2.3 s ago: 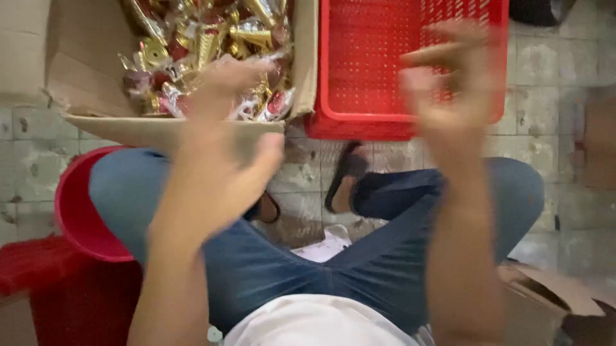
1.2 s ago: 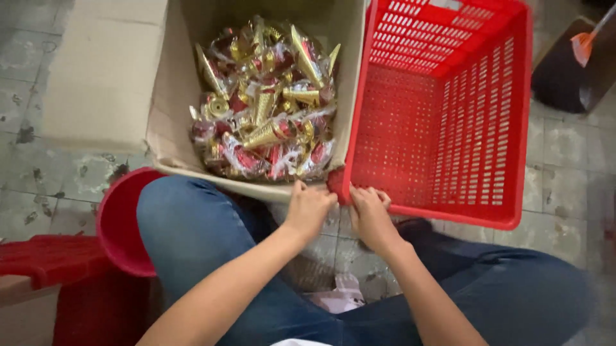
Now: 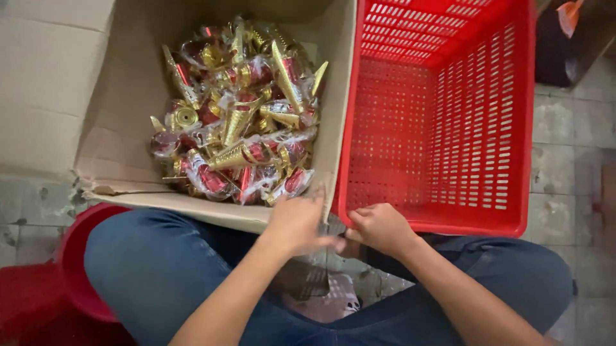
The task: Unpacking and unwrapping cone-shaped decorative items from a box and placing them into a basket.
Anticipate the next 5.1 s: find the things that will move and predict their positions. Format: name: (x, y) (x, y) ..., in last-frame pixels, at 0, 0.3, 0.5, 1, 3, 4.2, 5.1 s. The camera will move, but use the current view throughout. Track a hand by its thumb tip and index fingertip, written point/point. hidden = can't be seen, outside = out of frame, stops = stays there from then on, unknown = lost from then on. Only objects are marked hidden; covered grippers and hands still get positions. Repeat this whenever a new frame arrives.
red plastic basket: (435, 113) (438, 117) (438, 118) (434, 118) (425, 144) (434, 117) (434, 117)
gold and silver cone ornament with pointed blade: (234, 156) (234, 156) (234, 156) (234, 156) (234, 156) hidden (366, 182)
shiny red cone with gold cap: (256, 151) (256, 151) (256, 151) (256, 151) (256, 151) hidden (379, 181)
left hand: (338, 243)/(318, 188) (302, 235)/(305, 200) (311, 229)/(309, 205) (302, 214)/(305, 216) outside (267, 151)/(272, 112) (362, 208)/(375, 151)
right hand: (344, 231)/(361, 224) (342, 233)/(354, 225) (341, 225)/(353, 219) (335, 218)/(348, 215) (346, 242)/(351, 231) (349, 220)/(349, 185) (373, 199)/(376, 156)

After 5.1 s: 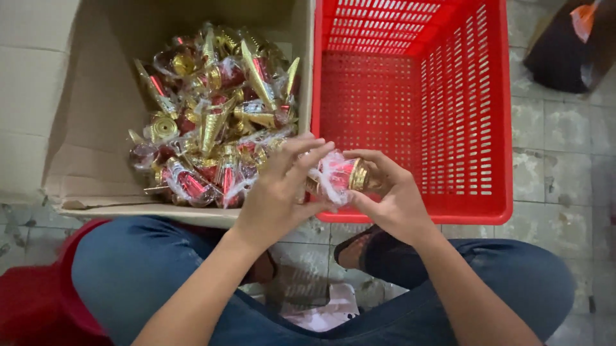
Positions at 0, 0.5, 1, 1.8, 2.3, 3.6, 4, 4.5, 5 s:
gold and silver cone ornament with pointed blade: (327, 177) (298, 163) (295, 153) (295, 152) (330, 171) (334, 183) (332, 175) (333, 174) (337, 176)
shiny red cone with gold cap: (344, 175) (333, 172) (327, 176) (318, 179) (341, 171) (353, 172) (351, 163) (356, 164) (358, 174)
clear plastic wrapper: (332, 176) (330, 168) (333, 177) (324, 179) (349, 162) (377, 171) (383, 180) (383, 183) (376, 197)
left hand: (336, 205)/(336, 144) (321, 178)/(327, 155) (330, 176)/(329, 174) (321, 174)/(316, 173) (321, 174)/(315, 175) (349, 214)/(329, 151) (341, 200)/(325, 160) (347, 213)/(327, 157) (346, 213)/(332, 157)
right hand: (345, 195)/(345, 151) (355, 179)/(343, 158) (347, 175)/(346, 173) (336, 188)/(331, 180) (390, 155)/(376, 155) (381, 157)/(359, 165) (345, 177)/(371, 147) (350, 184)/(379, 139) (347, 174)/(397, 149)

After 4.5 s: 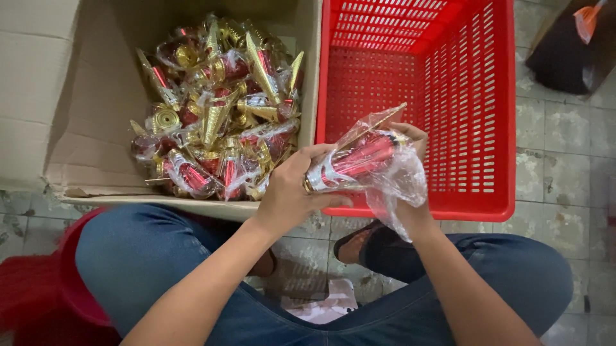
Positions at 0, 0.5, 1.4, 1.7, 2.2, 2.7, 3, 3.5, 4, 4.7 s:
gold and silver cone ornament with pointed blade: (342, 163) (347, 164) (366, 156) (372, 155) (372, 158) (370, 166) (364, 158) (370, 157) (373, 141) (373, 144)
shiny red cone with gold cap: (366, 154) (368, 163) (395, 164) (386, 170) (385, 173) (387, 159) (381, 152) (389, 153) (398, 137) (406, 133)
clear plastic wrapper: (390, 175) (383, 188) (400, 187) (396, 190) (395, 191) (406, 172) (398, 165) (407, 168) (417, 158) (425, 161)
left hand: (353, 204)/(334, 148) (352, 204)/(340, 148) (333, 179)/(327, 154) (328, 174)/(321, 153) (324, 172)/(322, 161) (353, 203)/(344, 164) (345, 190)/(338, 158) (345, 191)/(342, 157) (341, 174)/(330, 142) (325, 162)/(321, 151)
right hand: (356, 176)/(386, 132) (354, 165)/(405, 141) (372, 184)/(430, 138) (395, 179)/(424, 131) (407, 168)/(412, 135) (397, 160)/(410, 130) (385, 164)/(395, 135) (397, 163)/(402, 136) (415, 158)/(411, 133) (371, 172)/(394, 135)

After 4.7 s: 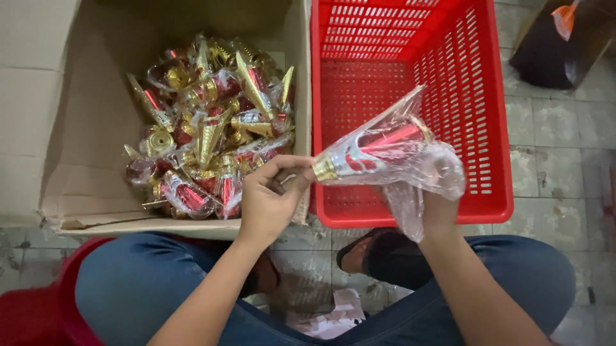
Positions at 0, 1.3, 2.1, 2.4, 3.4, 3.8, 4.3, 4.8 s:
gold and silver cone ornament with pointed blade: (361, 152) (301, 222) (334, 202) (345, 208) (322, 154) (324, 158) (326, 189) (340, 160)
shiny red cone with gold cap: (393, 139) (306, 224) (331, 186) (341, 186) (325, 163) (325, 150) (324, 174) (350, 136)
clear plastic wrapper: (414, 165) (319, 220) (337, 183) (346, 176) (344, 152) (327, 153) (325, 187) (308, 161)
left hand: (315, 174)/(311, 163) (279, 146)/(294, 145) (273, 148)/(279, 153) (292, 161)/(295, 150) (293, 154)/(293, 147) (269, 150)/(273, 148) (325, 176)/(325, 189) (284, 151)/(270, 160)
right hand: (361, 180)/(381, 142) (311, 228)/(308, 180) (333, 224)/(337, 155) (345, 202)/(343, 162) (370, 155)/(369, 145) (363, 189)/(339, 185) (322, 200)/(329, 154) (348, 147)/(357, 119)

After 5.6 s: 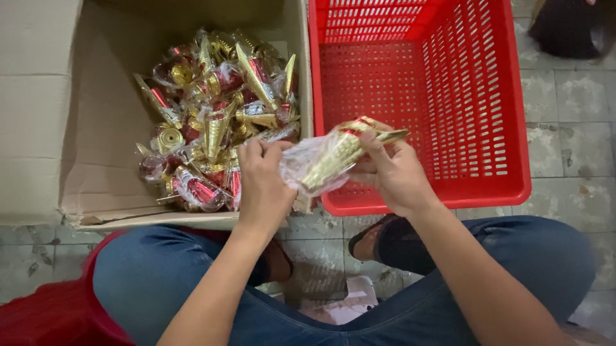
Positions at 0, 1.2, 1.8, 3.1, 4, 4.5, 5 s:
gold and silver cone ornament with pointed blade: (342, 154) (366, 140) (324, 136) (339, 153) (336, 143) (345, 155) (343, 148)
shiny red cone with gold cap: (354, 130) (383, 116) (354, 134) (378, 146) (401, 135) (370, 225) (365, 217)
clear plastic wrapper: (310, 165) (269, 152) hidden hidden (305, 142) stops
left hand: (298, 169)/(293, 149) (272, 155)/(268, 117) (319, 166)/(303, 136) (333, 184)/(324, 145) (290, 151)/(308, 145) (323, 183)/(318, 148) (330, 182)/(321, 142)
right hand: (362, 125)/(360, 120) (402, 108)/(378, 119) (375, 148)/(373, 128) (342, 182)/(347, 151) (432, 124)/(421, 117) (350, 192)/(350, 159) (354, 178)/(354, 167)

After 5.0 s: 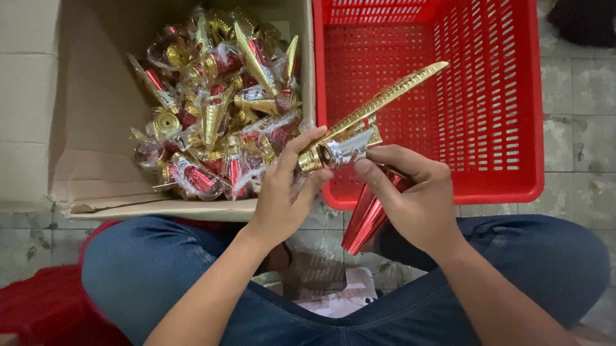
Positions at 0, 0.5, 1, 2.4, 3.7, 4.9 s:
gold and silver cone ornament with pointed blade: (348, 137) (350, 137) (351, 140) (343, 143) (326, 163) (327, 176)
shiny red cone with gold cap: (371, 211) (361, 207) (362, 211) (364, 214) (372, 227) (375, 243)
left hand: (334, 174)/(324, 130) (336, 179)/(322, 130) (335, 182)/(325, 134) (341, 184)/(329, 133) (330, 197)/(322, 148) (297, 179)/(335, 157)
right hand: (359, 170)/(360, 158) (353, 171)/(359, 157) (350, 176)/(351, 162) (345, 157)/(336, 156) (351, 166)/(331, 161) (338, 200)/(337, 198)

